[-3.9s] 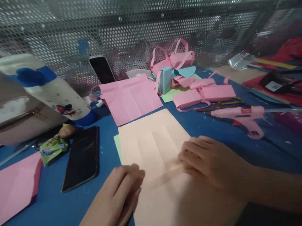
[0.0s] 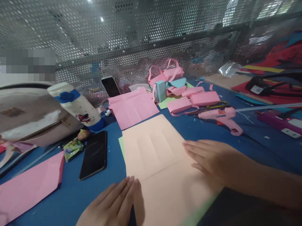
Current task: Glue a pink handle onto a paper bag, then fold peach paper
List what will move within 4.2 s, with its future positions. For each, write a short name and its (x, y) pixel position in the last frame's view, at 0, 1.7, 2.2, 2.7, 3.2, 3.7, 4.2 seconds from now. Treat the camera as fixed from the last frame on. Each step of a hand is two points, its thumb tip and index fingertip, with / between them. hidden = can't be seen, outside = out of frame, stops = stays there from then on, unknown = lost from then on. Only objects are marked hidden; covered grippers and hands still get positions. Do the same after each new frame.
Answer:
creased peach paper sheet: (153, 148) (151, 153) (155, 153) (154, 154) (158, 160) (160, 156) (160, 152)
right hand: (190, 161)/(184, 151) (199, 167)/(187, 165) (209, 169)/(194, 165) (195, 176)/(179, 173) (175, 181)/(161, 179) (168, 180)/(160, 177) (169, 179)/(163, 178)

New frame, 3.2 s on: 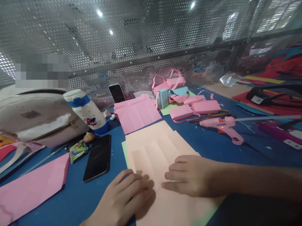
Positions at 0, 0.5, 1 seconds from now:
creased peach paper sheet: (160, 164) (162, 161) (162, 158)
left hand: (146, 193)/(153, 192) (151, 177)/(154, 183) (152, 169)/(155, 167)
right hand: (176, 187)/(163, 185) (169, 186)/(162, 183) (170, 185)/(165, 183)

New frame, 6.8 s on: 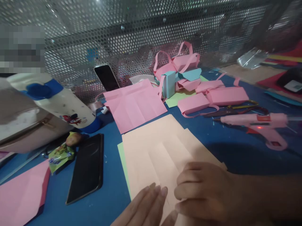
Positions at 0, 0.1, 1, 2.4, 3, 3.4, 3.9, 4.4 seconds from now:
creased peach paper sheet: (169, 169) (171, 172) (176, 181) (163, 170) (165, 173) (163, 174) (160, 174) (160, 173)
right hand: (186, 218)/(179, 211) (187, 219)/(179, 211) (241, 195)/(214, 180) (213, 193)/(202, 196) (208, 189)/(201, 191) (194, 181)/(200, 178) (186, 173)/(192, 176) (185, 172)/(191, 174)

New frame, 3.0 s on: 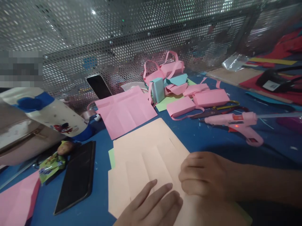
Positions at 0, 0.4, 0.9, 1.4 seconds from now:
left hand: (169, 216)/(180, 202) outside/(182, 203) outside/(182, 203) (170, 223)/(183, 201)
right hand: (188, 188)/(184, 192) (176, 182)/(183, 179) (171, 175)/(177, 177) (171, 174)/(176, 176)

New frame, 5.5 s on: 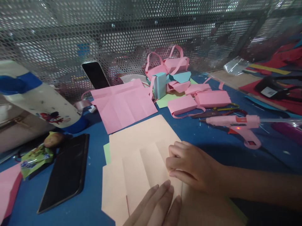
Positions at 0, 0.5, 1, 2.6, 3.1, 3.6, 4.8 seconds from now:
creased peach paper sheet: (144, 175) (145, 175) (145, 175) (144, 173) (145, 171) (144, 177) outside
right hand: (169, 171)/(177, 174) (169, 170)/(176, 173) (169, 170)/(177, 174) (182, 180)/(173, 179) (194, 176)/(178, 169) (200, 171)/(182, 165) (187, 177)/(183, 168)

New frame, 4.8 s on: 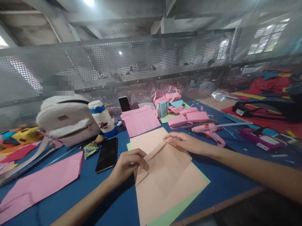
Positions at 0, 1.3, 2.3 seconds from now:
creased peach paper sheet: (163, 166) (167, 172) (165, 171)
left hand: (144, 159)/(146, 169) (153, 156)/(142, 165) (147, 152)/(151, 158)
right hand: (167, 140)/(169, 145) (165, 147)/(168, 149) (169, 140)/(173, 146)

